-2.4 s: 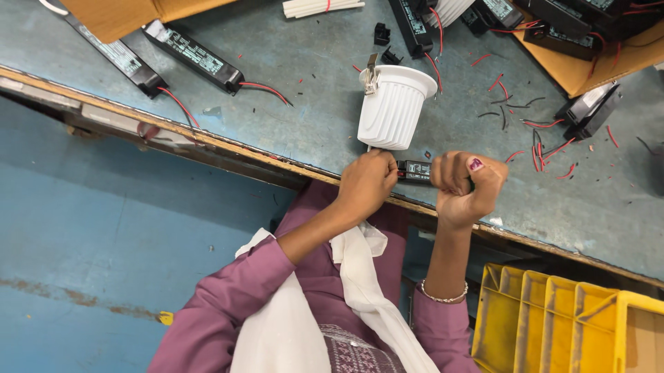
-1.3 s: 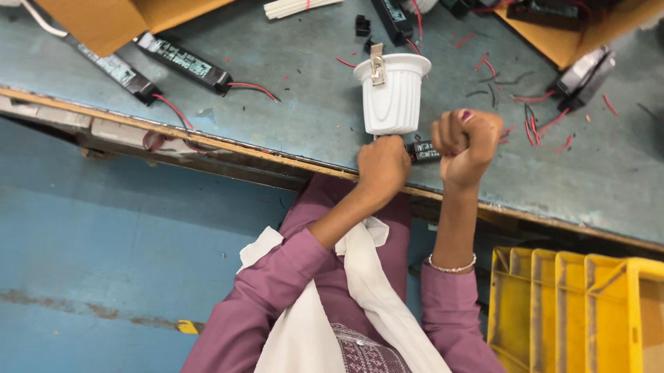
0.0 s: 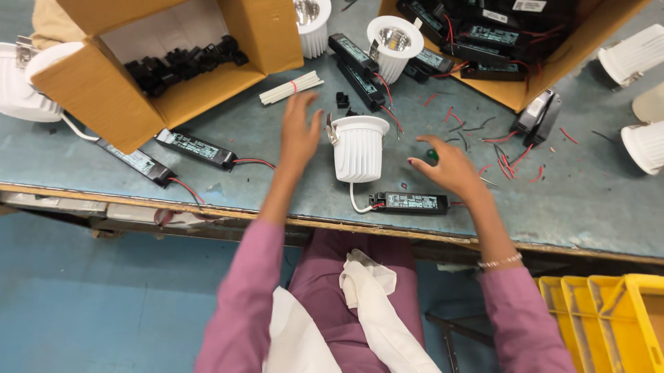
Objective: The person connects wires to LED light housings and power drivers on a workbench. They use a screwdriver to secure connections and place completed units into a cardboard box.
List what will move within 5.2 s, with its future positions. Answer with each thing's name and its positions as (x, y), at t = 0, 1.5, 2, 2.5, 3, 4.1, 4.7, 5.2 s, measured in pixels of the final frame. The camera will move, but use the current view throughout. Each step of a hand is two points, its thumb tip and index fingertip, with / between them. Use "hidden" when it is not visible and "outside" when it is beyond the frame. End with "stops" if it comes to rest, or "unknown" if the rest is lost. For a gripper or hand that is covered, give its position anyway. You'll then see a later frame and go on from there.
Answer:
white ribbed LED light housing: (358, 148) (358, 148) (358, 148) (358, 148) (358, 148) (358, 148) (367, 136) (340, 148)
black LED driver with red wires: (412, 203) (409, 200) (407, 203) (404, 201) (409, 216) (406, 205) (406, 201) (408, 199)
small black plastic terminal cap: (342, 100) (383, 200) (377, 200) (376, 198) (376, 206) (377, 198) (385, 196) (389, 191)
left hand: (321, 111)/(315, 93) (366, 212)/(367, 204) (367, 207)/(366, 201) (362, 199)/(362, 193) (371, 203)/(363, 183) (388, 211)/(381, 190) (384, 133)/(334, 92) (339, 151)/(296, 126)
right hand: (411, 163)/(420, 138) (384, 212)/(380, 185) (379, 210)/(377, 184) (379, 206)/(379, 187) (377, 213)/(377, 190) (398, 213)/(412, 193) (401, 212)/(415, 191) (403, 209)/(417, 187)

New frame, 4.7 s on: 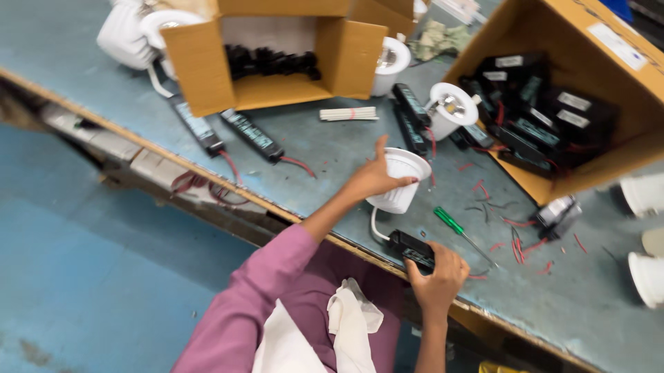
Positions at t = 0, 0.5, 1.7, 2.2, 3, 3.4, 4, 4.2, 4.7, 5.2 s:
white ribbed LED light housing: (398, 180) (371, 183) outside outside outside outside hidden hidden hidden hidden
black LED driver with red wires: (417, 252) (419, 251) (117, 81) (86, 54) (86, 54) (86, 54) hidden hidden hidden hidden
white ribbed LED light housing: (649, 279) (649, 279) (649, 279) (649, 279) (649, 279) (649, 279) (649, 279) (593, 291) (495, 298) (371, 260)
left hand: (416, 183)/(382, 132) (373, 185)/(341, 150) outside unknown
right hand: (408, 261)/(428, 245) (410, 258)/(430, 242) (135, 126)/(136, 90) (148, 130)/(148, 107) (148, 129)/(152, 117) (141, 130)/(141, 119) (521, 243)/(547, 244) (604, 274)/outside (519, 312)/(559, 323) (452, 301)/(469, 272)

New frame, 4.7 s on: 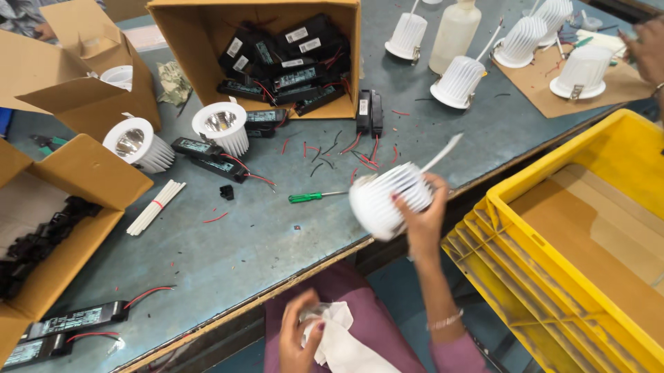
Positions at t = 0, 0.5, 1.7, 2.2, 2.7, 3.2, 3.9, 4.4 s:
white ribbed LED light housing: (389, 200) (257, 295) (234, 306) (203, 258) (203, 243) (195, 243) stops
left hand: (321, 323)/(308, 294) (237, 311)/(214, 261) (223, 304)/(230, 261) (196, 234)/(176, 223) (197, 240)/(164, 226) (274, 246)/(267, 236) (272, 246)/(268, 240) (269, 247)/(267, 245)
right hand: (395, 200)/(422, 178) (323, 261)/(330, 220) (345, 243)/(343, 233) (286, 233)/(285, 234) (283, 238)/(283, 237) stops

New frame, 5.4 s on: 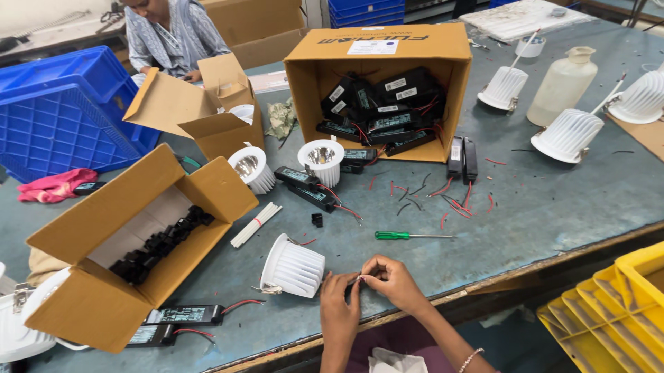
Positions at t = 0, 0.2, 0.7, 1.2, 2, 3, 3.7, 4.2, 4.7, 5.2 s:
right hand: (363, 279)/(365, 275) (364, 280)/(366, 277) (365, 280)/(368, 277) (366, 279)/(368, 276) (364, 279)/(366, 275) (367, 278)/(372, 267) (372, 273)/(378, 264) (367, 280)/(358, 269) (366, 281)/(364, 277) (366, 280)/(362, 276)

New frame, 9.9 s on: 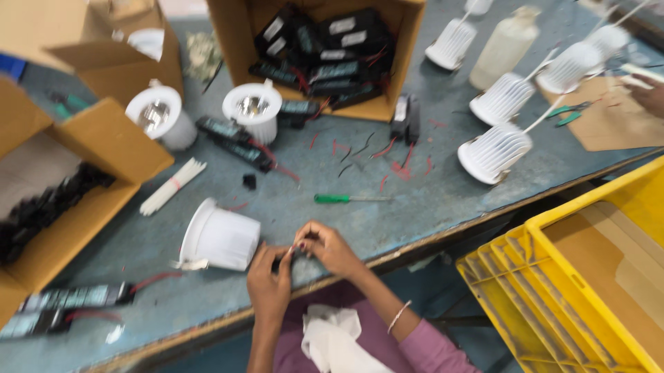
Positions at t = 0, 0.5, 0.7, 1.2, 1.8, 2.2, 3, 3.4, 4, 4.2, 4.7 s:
right hand: (300, 244)/(300, 242) (305, 245)/(297, 238) (304, 247)/(298, 242) (306, 246)/(303, 243) (302, 254)/(304, 253) (303, 252)/(297, 243) (305, 245)/(307, 242) (311, 236)/(307, 230) (309, 240)/(298, 230) (310, 238)/(300, 233) (314, 247)/(309, 240)

